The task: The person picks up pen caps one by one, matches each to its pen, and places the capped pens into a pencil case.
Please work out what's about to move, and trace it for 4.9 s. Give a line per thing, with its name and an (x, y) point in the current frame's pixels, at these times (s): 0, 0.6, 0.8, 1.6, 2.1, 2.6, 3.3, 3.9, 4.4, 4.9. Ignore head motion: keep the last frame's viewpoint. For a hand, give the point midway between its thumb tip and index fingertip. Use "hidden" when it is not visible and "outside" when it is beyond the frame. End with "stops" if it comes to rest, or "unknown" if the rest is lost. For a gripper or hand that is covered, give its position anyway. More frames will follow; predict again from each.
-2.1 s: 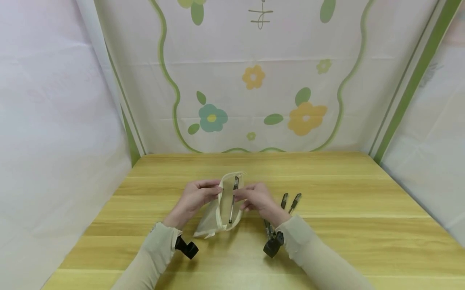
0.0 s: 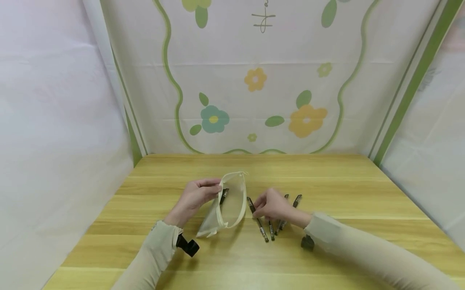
clear pen with black cap: (258, 220) (257, 221) (257, 220) (257, 220) (257, 218) (257, 209) (252, 204) (243, 203) (237, 204) hidden
right hand: (254, 214) (251, 216) (251, 217) (251, 217) (252, 213) (253, 208) (250, 201) (242, 202) (237, 202) (233, 200)

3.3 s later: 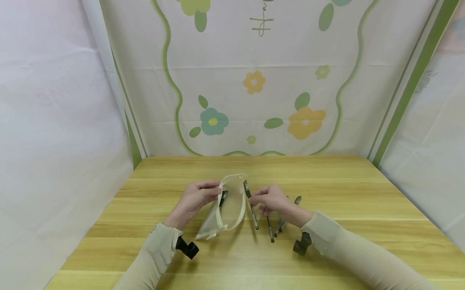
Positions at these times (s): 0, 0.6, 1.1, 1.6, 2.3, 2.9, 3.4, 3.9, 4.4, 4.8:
clear pen with black cap: (251, 205) (242, 205) (237, 205) hidden hidden hidden hidden hidden hidden hidden
right hand: (249, 203) (241, 203) (236, 204) (233, 202) (257, 201) (269, 206) (269, 202) (268, 201) (264, 207) (261, 213)

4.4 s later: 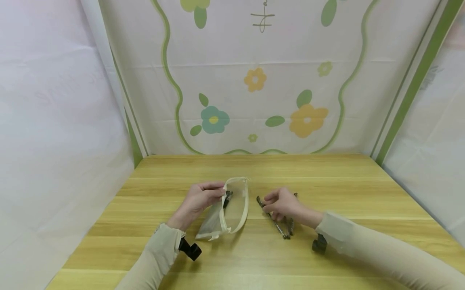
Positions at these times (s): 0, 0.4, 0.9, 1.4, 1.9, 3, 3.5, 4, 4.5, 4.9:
clear pen with black cap: (272, 217) (272, 218) (271, 219) (269, 216) (268, 216) (242, 212) (232, 205) hidden hidden hidden
clear pen with black cap: (286, 222) (286, 222) (286, 222) (286, 222) (286, 222) (286, 222) (286, 222) (286, 222) (286, 222) (282, 211)
right hand: (265, 207) (262, 212) (261, 215) (261, 213) (260, 210) (240, 200) (233, 194) (253, 196) (286, 201) (281, 206)

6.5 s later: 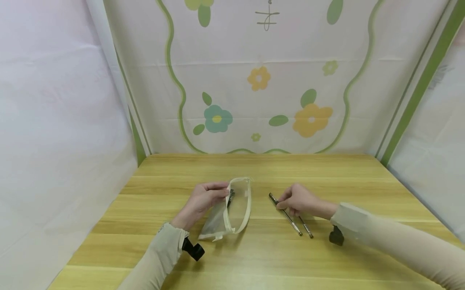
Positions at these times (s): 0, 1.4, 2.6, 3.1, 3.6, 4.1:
clear pen with black cap: (300, 217) (300, 217) (298, 215) (296, 214) (298, 214) (283, 207)
right hand: (279, 208) (279, 194) (294, 208) (292, 208) (293, 211) (279, 201)

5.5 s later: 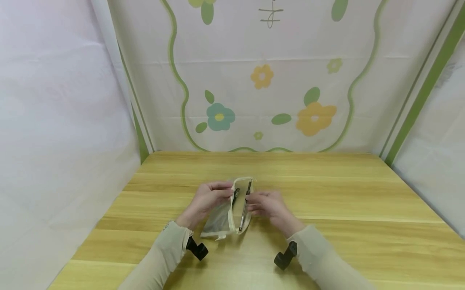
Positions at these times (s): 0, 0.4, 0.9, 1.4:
right hand: (246, 200) (245, 201) (245, 199) (254, 190)

